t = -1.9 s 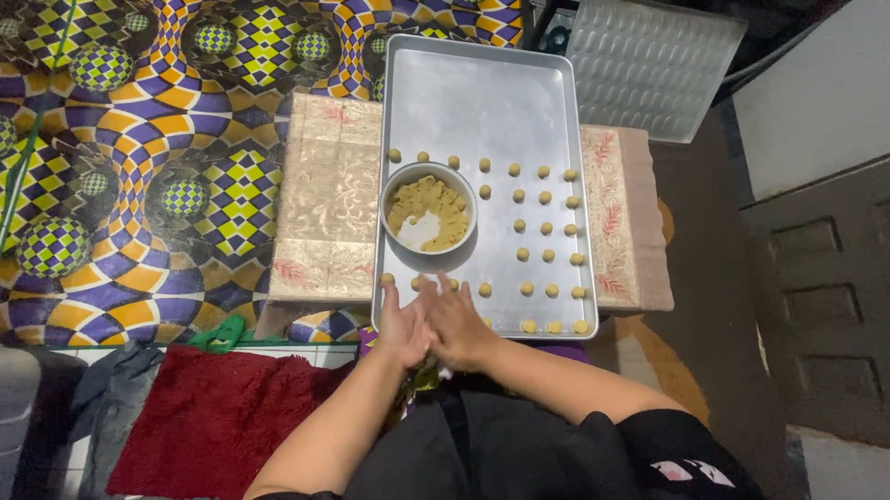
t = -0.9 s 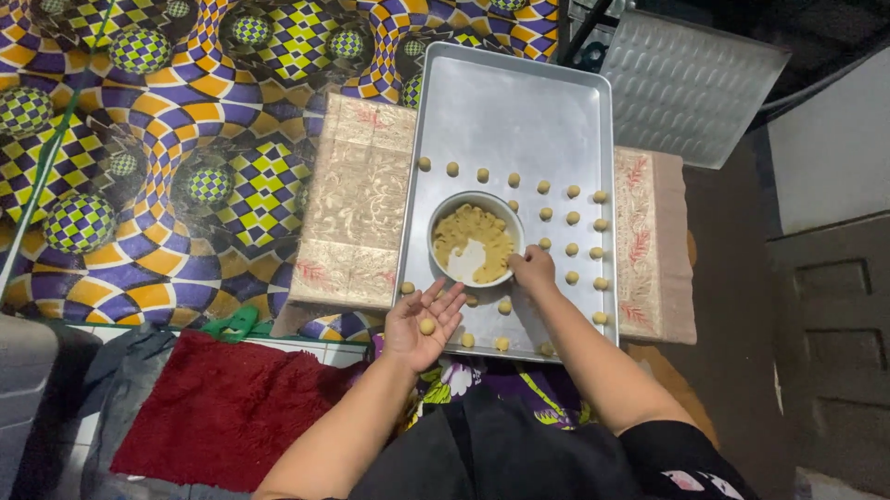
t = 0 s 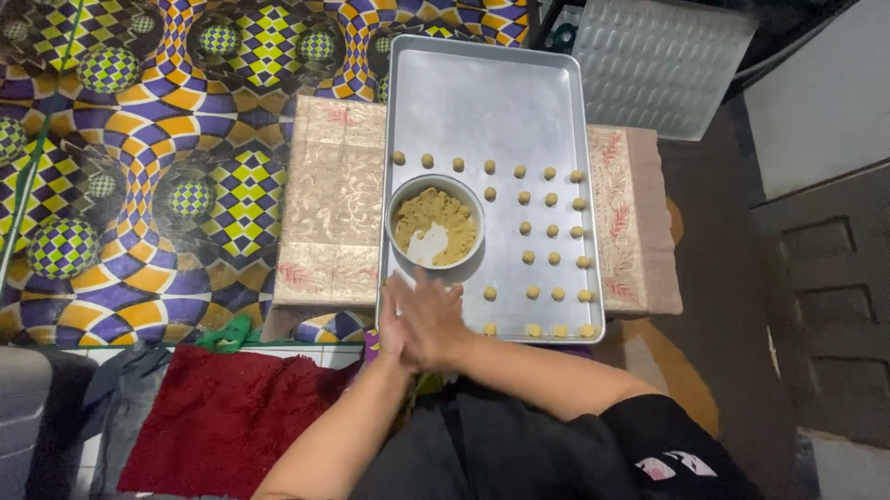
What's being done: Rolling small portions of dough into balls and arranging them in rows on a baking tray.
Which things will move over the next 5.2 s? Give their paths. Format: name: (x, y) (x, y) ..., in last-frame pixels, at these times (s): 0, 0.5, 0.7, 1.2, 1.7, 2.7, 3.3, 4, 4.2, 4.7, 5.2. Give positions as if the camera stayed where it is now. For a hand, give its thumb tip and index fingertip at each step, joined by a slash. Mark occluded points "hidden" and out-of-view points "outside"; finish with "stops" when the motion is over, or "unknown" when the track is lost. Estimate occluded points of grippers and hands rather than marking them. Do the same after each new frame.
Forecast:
left hand: (379, 287)/(436, 280) (380, 337)/(404, 288) (381, 290)/(452, 289) (386, 286)/(455, 287) (401, 289)/(461, 291) (385, 287)/(438, 292) (409, 283)/(443, 291) (415, 287)/(442, 293) (415, 287)/(441, 294) (405, 284)/(423, 287) (411, 286)/(426, 288)
right hand: (403, 342)/(397, 280) (402, 350)/(396, 292) (409, 325)/(421, 263) (418, 318)/(427, 260) (420, 324)/(428, 262) (442, 341)/(423, 332) (499, 268)/(500, 255) (487, 265)/(490, 247) (489, 262)/(486, 252) (460, 244)/(453, 237) (421, 229)/(425, 221)

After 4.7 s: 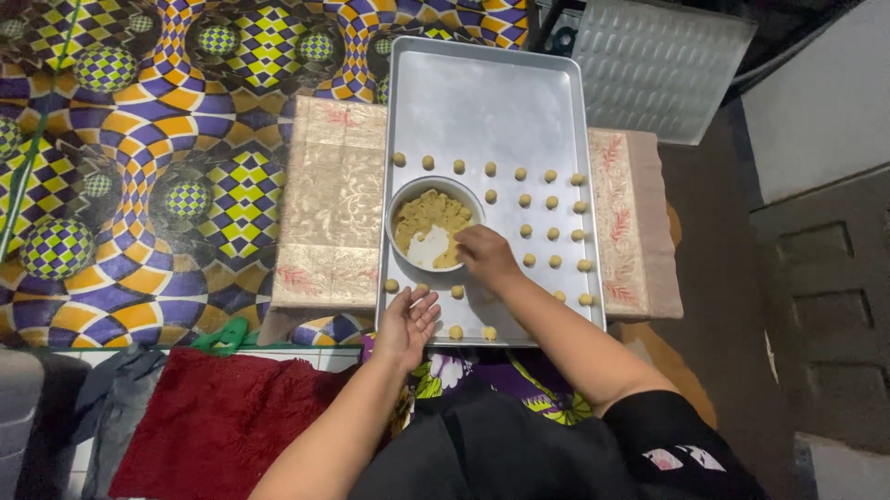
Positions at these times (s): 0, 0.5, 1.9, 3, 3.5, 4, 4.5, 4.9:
small yellow dough ball: hidden hidden hidden (436, 256) (405, 318) hidden hidden hidden
left hand: (405, 287)/(424, 290) (411, 288)/(427, 291) (407, 286)/(420, 288) (381, 278)/(403, 277) (389, 279)/(425, 278) (369, 287)/(427, 279) (366, 285)/(422, 284) (360, 285)/(412, 289)
right hand: (460, 246)/(453, 239) (420, 231)/(424, 223) (433, 257)/(434, 248) (432, 258)/(436, 259) (402, 333)/(409, 324) (375, 400)/(362, 308) (398, 343)/(411, 277) (400, 332)/(413, 274)

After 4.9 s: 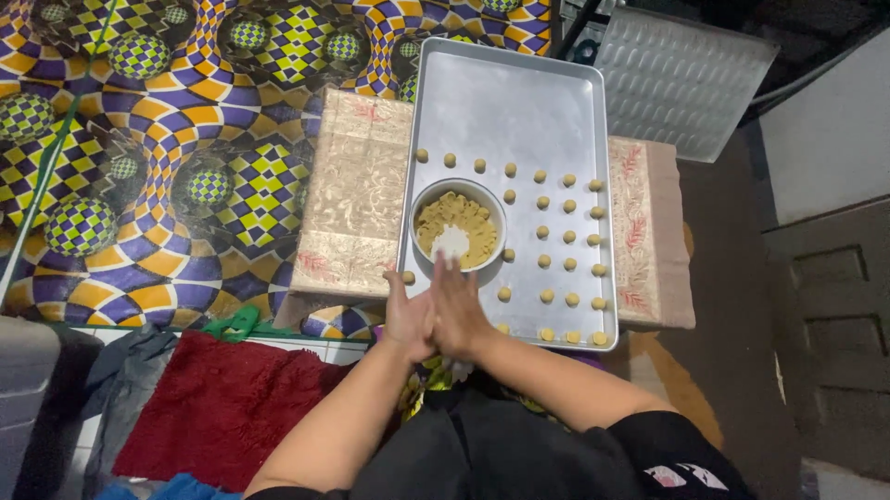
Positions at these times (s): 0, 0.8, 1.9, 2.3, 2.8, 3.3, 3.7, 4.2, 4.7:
left hand: (382, 272)/(433, 278) (377, 276)/(442, 271) (420, 277)/(443, 263) (425, 285)/(443, 260) (415, 317)/(433, 273) (404, 293)/(448, 278) (418, 290)/(442, 272) (395, 293)/(439, 275) (392, 278)/(439, 275)
right hand: (419, 320)/(436, 263) (416, 324)/(435, 265) (413, 347)/(436, 270) (409, 359)/(428, 271) (410, 353)/(426, 272) (415, 352)/(438, 268) (409, 361)/(429, 275) (419, 351)/(437, 274) (423, 360)/(428, 289)

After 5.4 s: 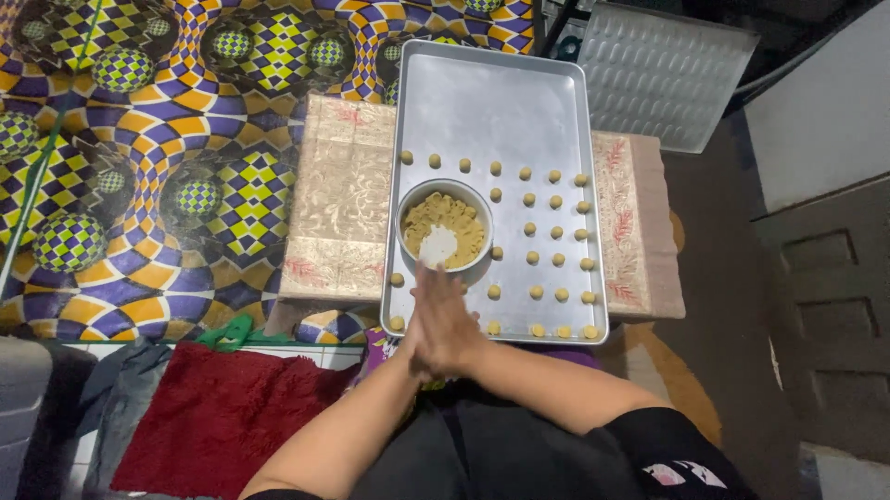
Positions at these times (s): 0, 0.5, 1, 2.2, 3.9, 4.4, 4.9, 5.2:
left hand: (407, 279)/(442, 271) (395, 279)/(448, 279) (391, 281)/(451, 283) (390, 266)/(449, 265) (447, 316)/(469, 296) (382, 282)/(445, 285) (387, 278)/(452, 284) (415, 298)/(455, 285)
right hand: (422, 326)/(442, 260) (412, 358)/(424, 280) (414, 351)/(417, 286) (433, 318)/(429, 298) (406, 362)/(412, 278) (406, 396)/(410, 302) (414, 372)/(422, 288) (426, 365)/(437, 288)

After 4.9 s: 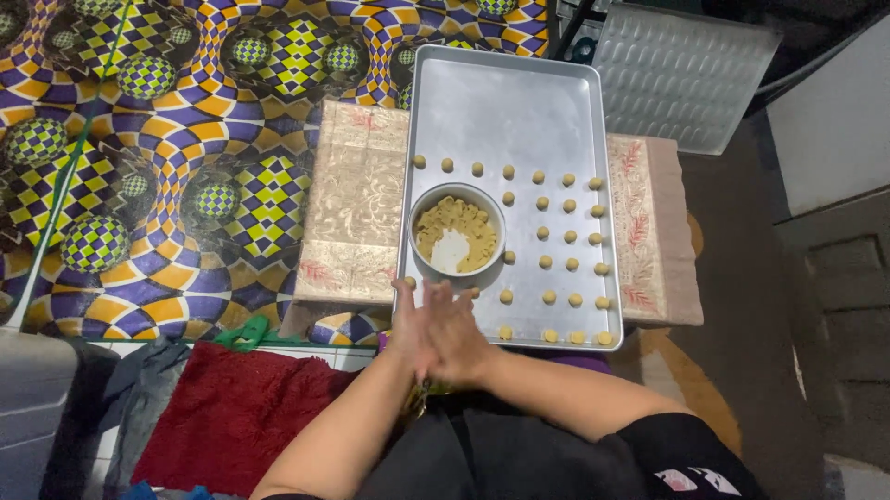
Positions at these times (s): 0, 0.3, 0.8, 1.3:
left hand: (391, 280)/(455, 286) (419, 300)/(459, 288) (435, 288)/(480, 294) (453, 285)/(507, 294)
right hand: (416, 374)/(424, 290) (428, 367)/(440, 291) (462, 393)/(468, 305) (484, 374)/(496, 295)

